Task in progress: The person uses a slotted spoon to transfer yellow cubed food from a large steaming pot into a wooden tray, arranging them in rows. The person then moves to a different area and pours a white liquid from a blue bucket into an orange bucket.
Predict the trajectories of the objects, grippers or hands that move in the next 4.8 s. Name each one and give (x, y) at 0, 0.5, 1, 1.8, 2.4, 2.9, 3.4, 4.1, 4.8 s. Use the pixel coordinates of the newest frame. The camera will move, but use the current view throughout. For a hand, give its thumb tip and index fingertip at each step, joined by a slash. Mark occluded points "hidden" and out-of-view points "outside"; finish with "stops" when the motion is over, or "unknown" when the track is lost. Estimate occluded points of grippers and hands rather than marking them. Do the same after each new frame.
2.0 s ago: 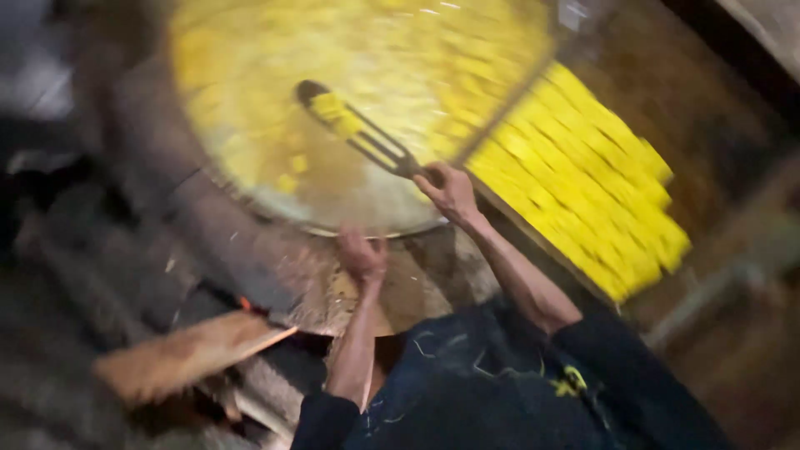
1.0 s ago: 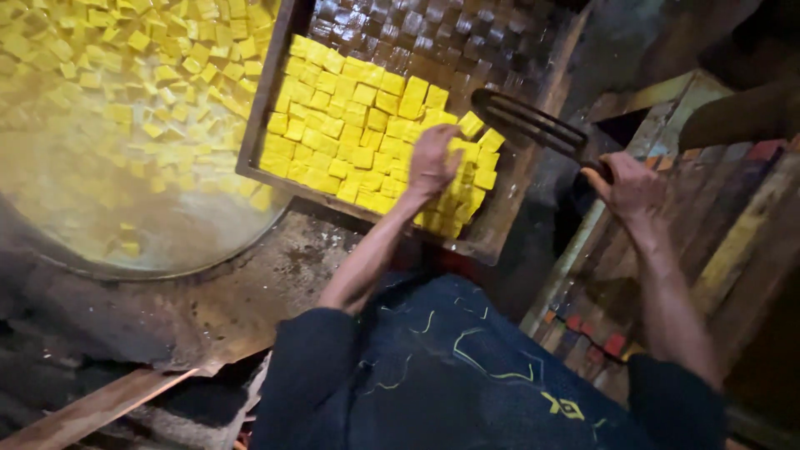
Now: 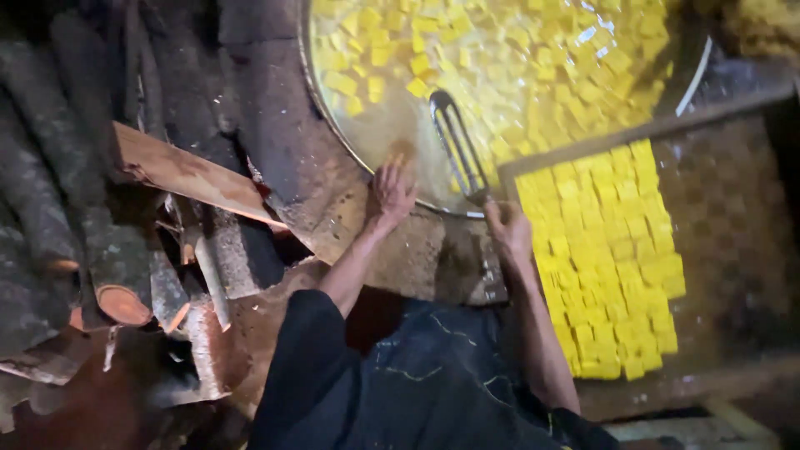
dark slotted spatula: (461, 153) (428, 101) (633, 261) (703, 433) (603, 238) (454, 162) (409, 103) (444, 116) (449, 110)
yellow tofu cube: hidden (418, 66) (641, 214) (659, 329) hidden hidden hidden hidden hidden
small bunch of yellow tofu cubes: hidden hidden hidden hidden hidden hidden hidden (438, 99) (441, 83)
left hand: (415, 184)/(407, 160) (421, 186)/(409, 163) (505, 206)/(507, 187) (663, 366)/(685, 351) (457, 197)/(444, 177) (420, 191)/(397, 165) stops
right hand: (491, 208)/(497, 213) (446, 156)/(454, 156) (622, 339)/(632, 339) outside (597, 317)/(601, 314) (476, 191)/(489, 196) (435, 122)/(445, 119) (466, 162)/(475, 163) (465, 146)/(472, 155)

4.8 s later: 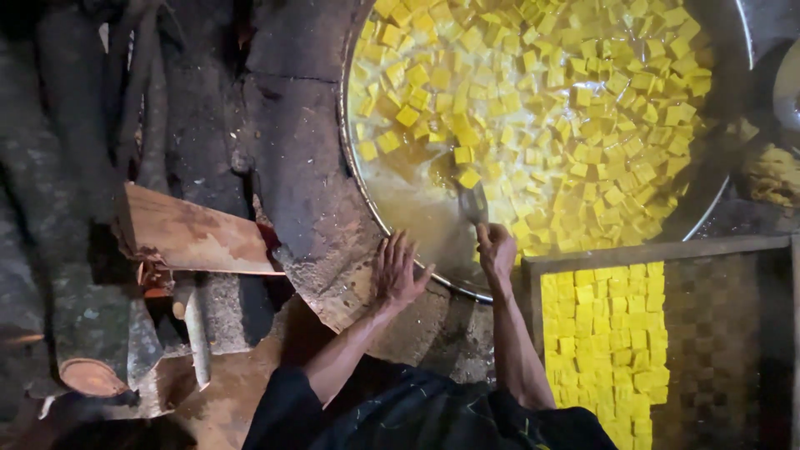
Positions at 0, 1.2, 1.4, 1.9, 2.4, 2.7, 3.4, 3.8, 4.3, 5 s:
dark slotted spatula: (468, 181) outside outside outside outside outside (455, 214) (449, 161) (469, 156) (440, 188)
small bunch of yellow tofu cubes: (465, 153) (688, 439) (689, 449) (664, 444) (647, 422) hidden hidden hidden hidden hidden
small bunch of yellow tofu cubes: hidden hidden hidden hidden hidden hidden hidden hidden (466, 116) (439, 166)
left hand: (431, 266)/(414, 237) (551, 334)/(559, 327) (601, 373)/(611, 365) (655, 436)/(678, 435) (651, 420)/(665, 412) (599, 357)/(618, 344) (437, 268)/(419, 235) stops
right hand: (479, 224)/(482, 231) outside outside outside outside outside (467, 253)/(473, 254) (449, 197)/(450, 205) (472, 216)/(476, 214) (451, 236)/(452, 242)

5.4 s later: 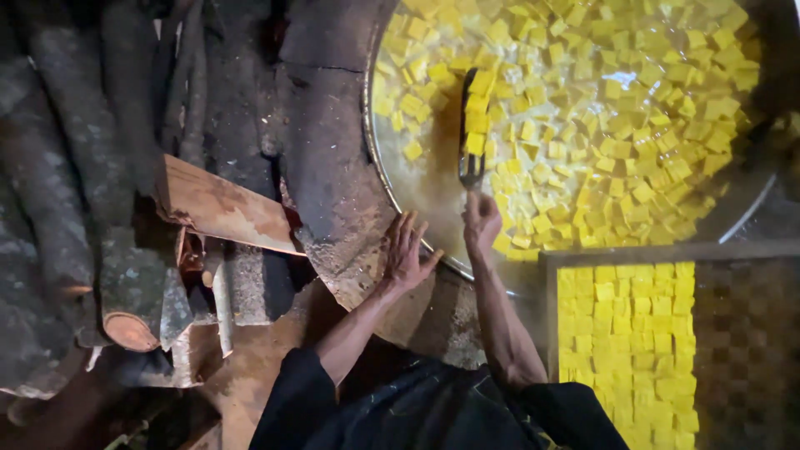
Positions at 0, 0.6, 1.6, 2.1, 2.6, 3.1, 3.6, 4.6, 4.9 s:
dark slotted spatula: (474, 135) (715, 347) (707, 389) (475, 221) (448, 174) (489, 202) (502, 182) (475, 162) (481, 162)
small bunch of yellow tofu cubes: (478, 112) (706, 301) (695, 277) (712, 299) stops
left hand: (439, 252)/(423, 221) (498, 242)/(498, 220) (660, 278)/(688, 270) (426, 251)/(414, 223) (431, 255)/(414, 225) stops
right hand: (473, 196)/(474, 197) (720, 414)/(727, 414) (711, 427)/(727, 423) (511, 273)/(515, 279) (471, 214)/(480, 233) (508, 253)/(514, 264) (508, 220)/(519, 225) (487, 197)/(497, 199) (493, 205)/(503, 202)

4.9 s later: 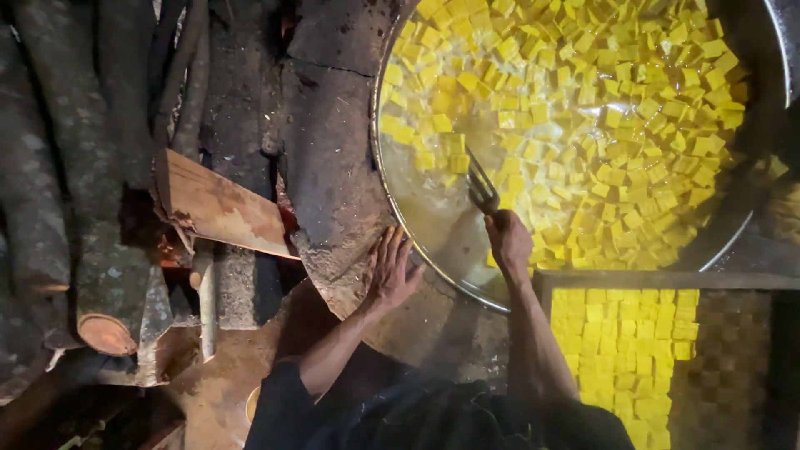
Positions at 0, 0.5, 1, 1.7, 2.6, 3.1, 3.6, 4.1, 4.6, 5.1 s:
dark slotted spatula: (476, 175) (450, 149) (661, 356) outside (567, 323) (480, 238) (446, 196) (654, 378) outside outside
small bunch of yellow tofu cubes: (455, 153) (440, 118) (671, 323) (689, 403) hidden hidden hidden hidden hidden hidden
small bunch of yellow tofu cubes: hidden hidden hidden hidden hidden hidden (429, 167) (667, 339) (716, 449) (681, 434)
left hand: (421, 268)/(410, 236) (419, 267)/(408, 236) (443, 261)/(439, 235) (653, 385)/(675, 377) (487, 278)/(482, 258) (434, 268)/(417, 239) (433, 268)/(418, 239) (435, 262)/(428, 241) (569, 332)/(580, 321) (680, 404)/(716, 403)
right hand: (486, 219)/(495, 217) (474, 214)/(480, 210) (640, 426)/(655, 429) outside (567, 398)/(563, 389) (493, 263)/(502, 263) (479, 250)/(484, 243) (640, 447)/(652, 443) outside outside

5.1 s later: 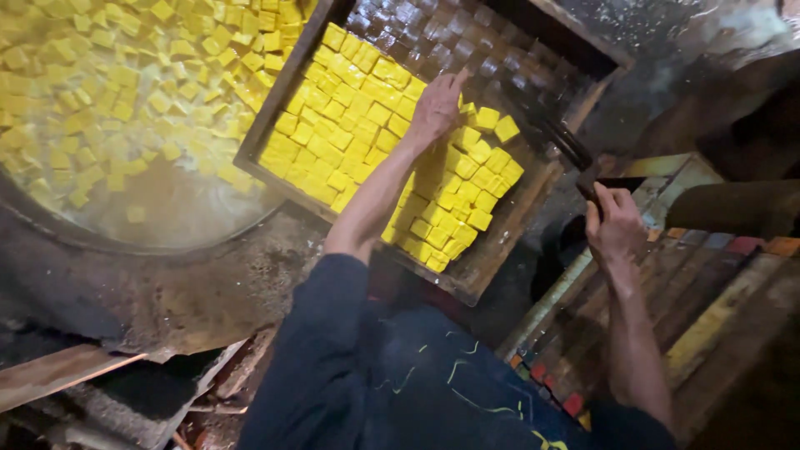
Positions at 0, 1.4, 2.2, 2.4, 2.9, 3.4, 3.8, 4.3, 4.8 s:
dark slotted spatula: (556, 135) (308, 131) (166, 169) (250, 126) (570, 182) (594, 188) (446, 127) (201, 195) (175, 153)
yellow tofu cube: hidden hidden (121, 152) (210, 92) (540, 135) (527, 147) hidden hidden hidden
left hand: (453, 104)/(462, 71) (212, 226)/(191, 218) (206, 243)/(183, 233) (209, 239)/(193, 231) (424, 155)/(423, 139) (529, 147)/(526, 132) (358, 207)/(350, 193) (203, 244)/(168, 242) (198, 244)/(168, 240)
right hand: (587, 202)/(593, 182) (373, 185)/(370, 175) (231, 199)/(238, 196) (316, 188)/(321, 180) (575, 248)/(593, 235) (582, 268)/(597, 257) (469, 205)/(472, 206) (235, 203)/(257, 201) (208, 162)/(216, 150)

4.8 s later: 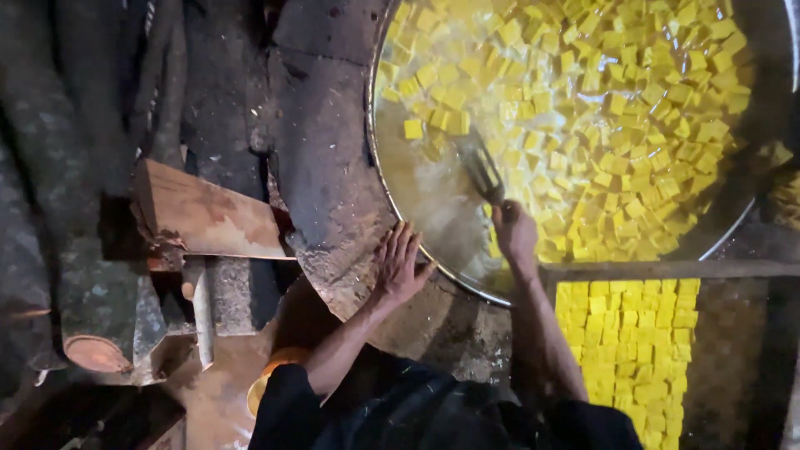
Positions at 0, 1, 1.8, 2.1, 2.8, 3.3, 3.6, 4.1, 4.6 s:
dark slotted spatula: (480, 166) (443, 161) (445, 119) (469, 172) (492, 192) (467, 178) (526, 163) (734, 372) (738, 364)
small bunch of yellow tofu cubes: hidden hidden (439, 76) (466, 136) (493, 168) (475, 152) (548, 149) (774, 370) (774, 352)
left hand: (435, 263)/(418, 231) (434, 265)/(420, 232) (429, 265)/(418, 232) (433, 261)/(419, 229) (433, 265)/(418, 233) (431, 263)/(419, 233) (429, 261)/(415, 231) (527, 260)/(535, 238) (692, 301)/(725, 291)
right hand: (495, 207)/(505, 203) (463, 195)/(462, 203) (455, 167)/(456, 169) (479, 235)/(481, 233) (498, 233)/(500, 234) (474, 222)/(470, 226) (522, 246)/(518, 238) (714, 423)/(719, 423) (702, 411)/(718, 417)

